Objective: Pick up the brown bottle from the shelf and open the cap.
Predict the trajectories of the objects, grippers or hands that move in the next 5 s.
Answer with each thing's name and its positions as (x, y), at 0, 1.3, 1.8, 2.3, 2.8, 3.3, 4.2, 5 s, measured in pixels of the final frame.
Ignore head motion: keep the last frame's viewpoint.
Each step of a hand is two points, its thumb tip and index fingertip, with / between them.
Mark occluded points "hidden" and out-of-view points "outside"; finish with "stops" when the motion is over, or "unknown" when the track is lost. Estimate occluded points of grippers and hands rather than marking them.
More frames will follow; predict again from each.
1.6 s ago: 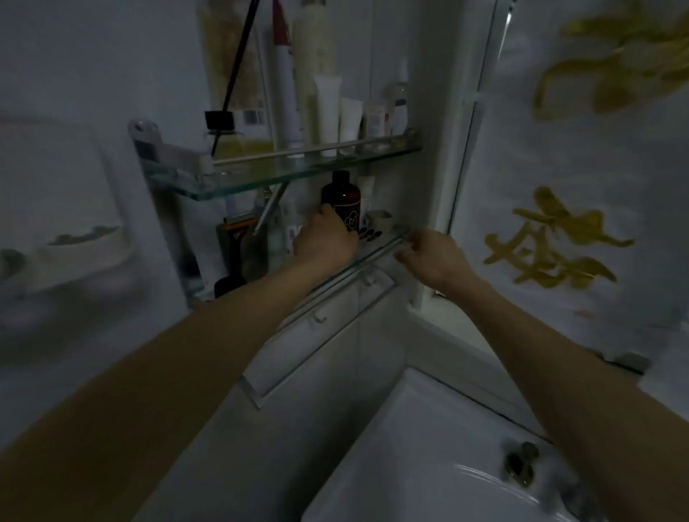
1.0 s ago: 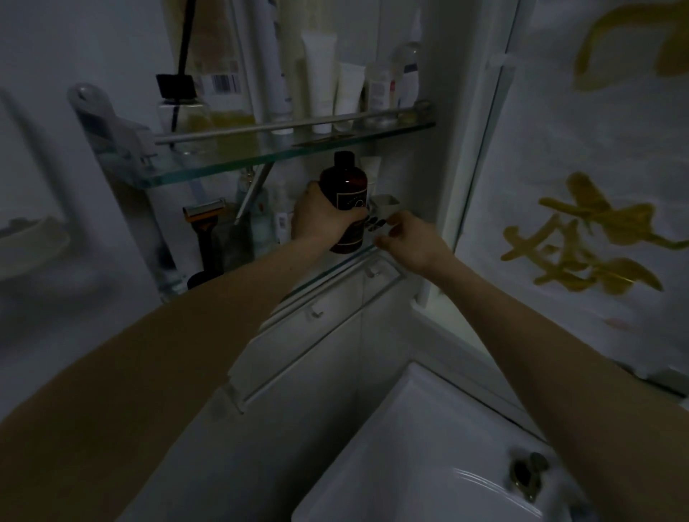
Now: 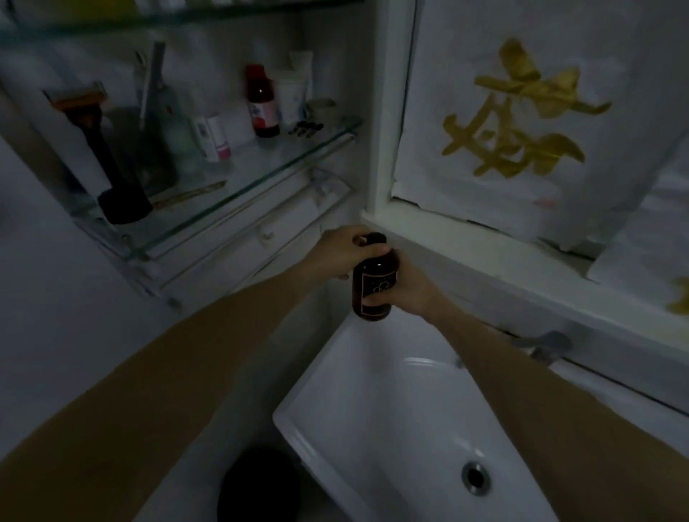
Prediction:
brown glass bottle: (375, 283) (365, 345) stops
black screw cap: (376, 239) (368, 329) (365, 335) stops
small black ring cap: outside outside outside outside outside outside outside (338, 167)
pair of black reed sticks: outside outside outside outside outside outside outside (393, 94)
left hand: (390, 244)/(380, 239) (370, 335)/(363, 325) (371, 292)/(367, 283) (328, 150)/(324, 163) outside/(196, 31) outside outside (361, 177)/(350, 184)
right hand: (364, 304)/(379, 258) (381, 342)/(387, 327) (373, 309)/(380, 295) (339, 167)/(335, 173) (247, 35)/(240, 38) outside outside (339, 153)/(341, 159)

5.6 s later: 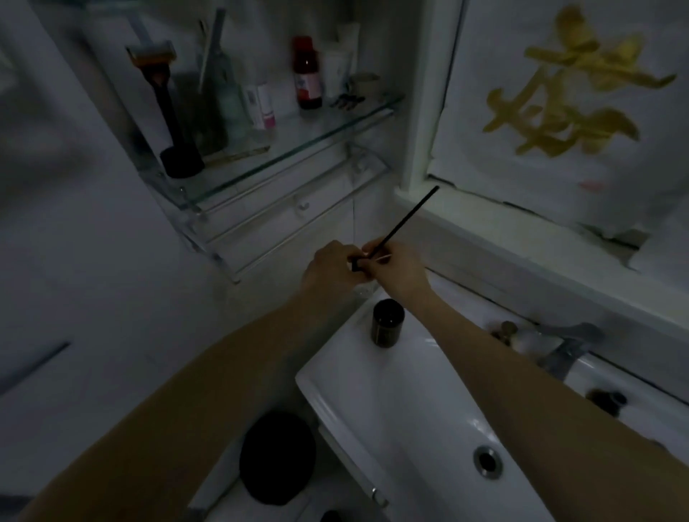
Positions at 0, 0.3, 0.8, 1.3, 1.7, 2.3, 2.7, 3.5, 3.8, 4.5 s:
brown glass bottle: (386, 324) (386, 324) (386, 324) (386, 324) (386, 324) (383, 315) (388, 317) (421, 280) (432, 254) (446, 242)
black screw cap: (390, 310) (390, 310) (390, 310) (390, 310) (390, 310) (388, 307) (397, 310) (423, 252) (436, 220) (450, 207)
small transparent bottle: hidden (352, 323) hidden hidden hidden (353, 365) stops
small black ring cap: (357, 263) (349, 305) (353, 332) (354, 349) (353, 356) stops
pair of black reed sticks: (396, 229) (376, 283) (376, 329) (359, 360) (365, 356) (374, 359) stops
left hand: (372, 273)/(364, 257) (366, 319)/(354, 310) (360, 346)/(356, 337) (352, 354)/(356, 345) (358, 366)/(351, 353) (376, 323)/(381, 299) (394, 311)/(392, 303) (431, 255)/(416, 255) (447, 221)/(424, 223) (466, 213)/(469, 203)
right hand: (358, 261)/(363, 254) (367, 314)/(364, 299) (374, 333)/(368, 323) (378, 345)/(374, 341) (380, 348)/(377, 343) (398, 336)/(403, 335) (393, 336)/(406, 327) (399, 284)/(424, 266) (405, 253)/(436, 239) (417, 242)/(452, 225)

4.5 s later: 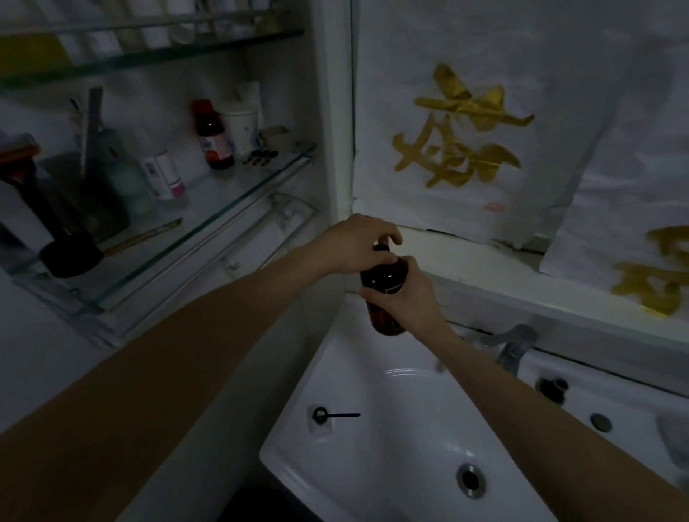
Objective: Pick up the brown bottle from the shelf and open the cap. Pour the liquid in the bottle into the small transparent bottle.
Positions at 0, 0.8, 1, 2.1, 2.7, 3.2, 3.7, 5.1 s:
brown glass bottle: (385, 294) (389, 300) (389, 302) (405, 306) (409, 311) (383, 339) (354, 351) (348, 359)
black screw cap: (381, 249) (385, 252) (387, 258) (397, 251) (403, 247) stops
left hand: (397, 254)/(398, 243) (397, 263)/(399, 248) (382, 266)/(403, 253) (399, 252)/(397, 238) (401, 247)/(399, 235) (358, 319)/(363, 315) (329, 340)/(336, 340) (316, 424)/(329, 400)
right hand: (358, 289)/(387, 265) (363, 294)/(391, 271) (364, 296)/(392, 271) (382, 305)/(409, 277) (390, 310)/(416, 285) (363, 338)/(388, 315) (336, 359)/(356, 334) (342, 409)/(347, 401)

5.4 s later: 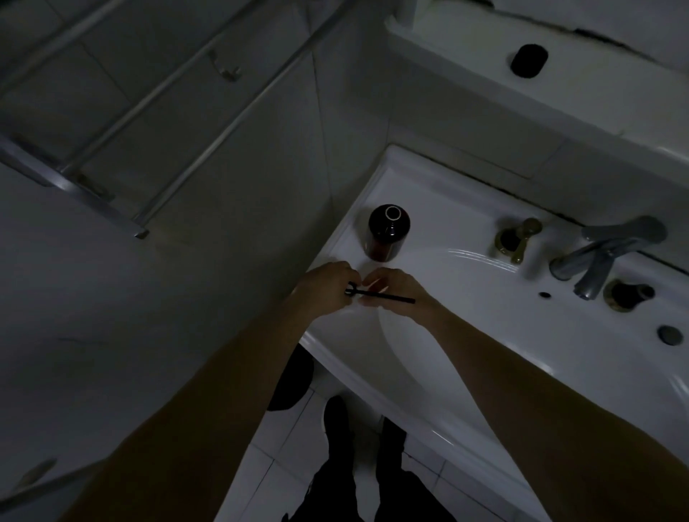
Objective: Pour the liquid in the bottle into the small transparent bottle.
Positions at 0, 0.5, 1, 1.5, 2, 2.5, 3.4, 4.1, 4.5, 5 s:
small transparent bottle: hidden hidden hidden (340, 292) (333, 304) (333, 304) (361, 281) (365, 277) (363, 265) (372, 263)
small black ring cap: (351, 288) (347, 285) (343, 279) (338, 281) (331, 293) (331, 292) (353, 265) (360, 262) (361, 253) (363, 241)
pair of black reed sticks: (382, 296) (387, 248) (428, 244) (374, 310) (357, 316) (354, 316) (348, 328) stops
left hand: (351, 296)/(359, 283) (350, 292)/(345, 282) (340, 282)/(339, 272) (336, 283)/(333, 272) (333, 293)/(331, 281) (333, 292)/(331, 280) (356, 266)/(351, 257) (358, 273)/(352, 256) (361, 271)/(349, 245) (381, 251)/(344, 250)
right hand: (357, 303)/(366, 288) (364, 268)/(369, 274) (415, 239)/(404, 255) (364, 308)/(364, 317) (348, 317)/(350, 321) (355, 317)/(359, 326) (343, 296)/(356, 255) (340, 294)/(355, 269) (343, 279)/(357, 267) (350, 272)/(368, 254)

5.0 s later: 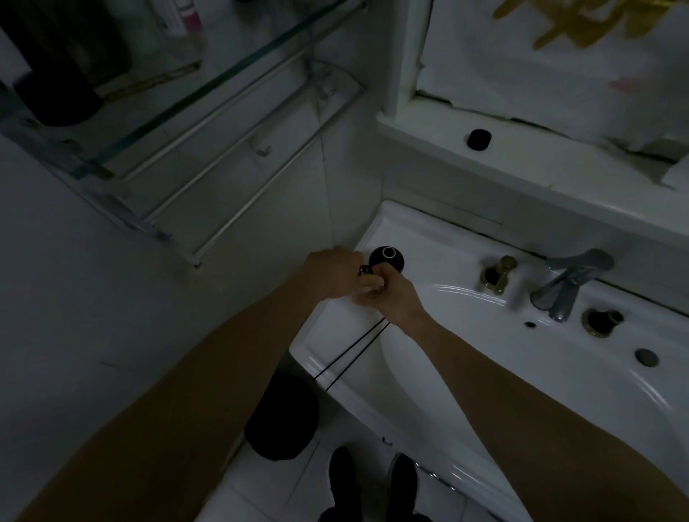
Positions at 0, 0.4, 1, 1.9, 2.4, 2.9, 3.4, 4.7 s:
small transparent bottle: (373, 289) (379, 287) (389, 292) (387, 294) (392, 295) (387, 313) (387, 315) (428, 293)
small black ring cap: (365, 270) (373, 275) (379, 279) (379, 275) (362, 290) (346, 324) (345, 326) hidden
left hand: (380, 281)/(349, 280) (379, 284)/(365, 272) (390, 294)/(375, 278) (391, 278)/(364, 284) (364, 293)/(352, 289) (346, 326)/(337, 318) (344, 330)/(338, 311) (406, 281)/(381, 252)
right hand: (355, 300)/(369, 286) (359, 299)/(374, 280) (364, 305)/(378, 286) (365, 307)/(380, 284) (375, 305)/(393, 292) (368, 322)/(387, 307) (371, 321)/(387, 310) (410, 297)/(430, 291)

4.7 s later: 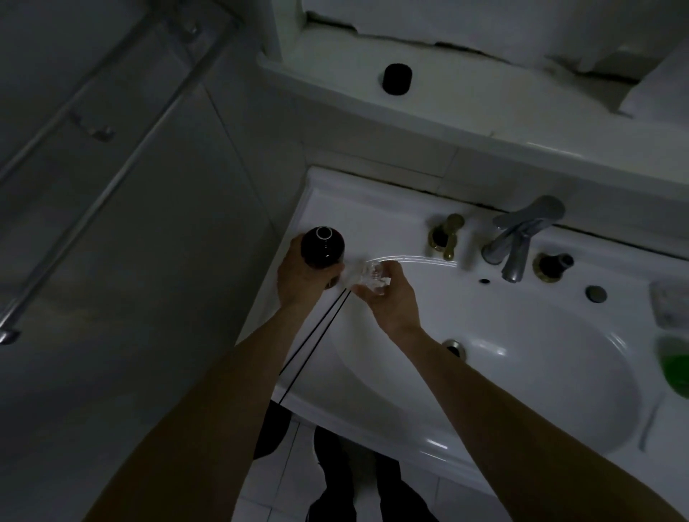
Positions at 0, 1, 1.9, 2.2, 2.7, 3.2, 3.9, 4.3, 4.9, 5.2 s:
brown glass bottle: (322, 253) (505, 276) (528, 302) (524, 302) (517, 292) (516, 289) (518, 286) (520, 282) (513, 277) (510, 273)
small transparent bottle: (371, 277) (525, 286) (540, 311) (535, 312) (532, 309) (528, 309) (526, 309) (524, 308) (520, 301) (518, 298)
left hand: (345, 267)/(311, 236) (500, 296)/(477, 240) (496, 324)/(500, 258) (487, 323)/(495, 256) (479, 312)/(493, 250) (471, 305)/(496, 244) (466, 303)/(496, 247) (468, 299)/(500, 244) (465, 296)/(494, 239) (457, 291)/(492, 236)
right hand: (352, 285)/(374, 273) (499, 289)/(528, 271) (515, 322)/(540, 305) (509, 322)/(534, 307) (505, 317)/(531, 300) (501, 315)/(526, 297) (500, 314)/(524, 298) (499, 312)/(521, 294) (495, 304)/(519, 288) (493, 302)/(517, 285)

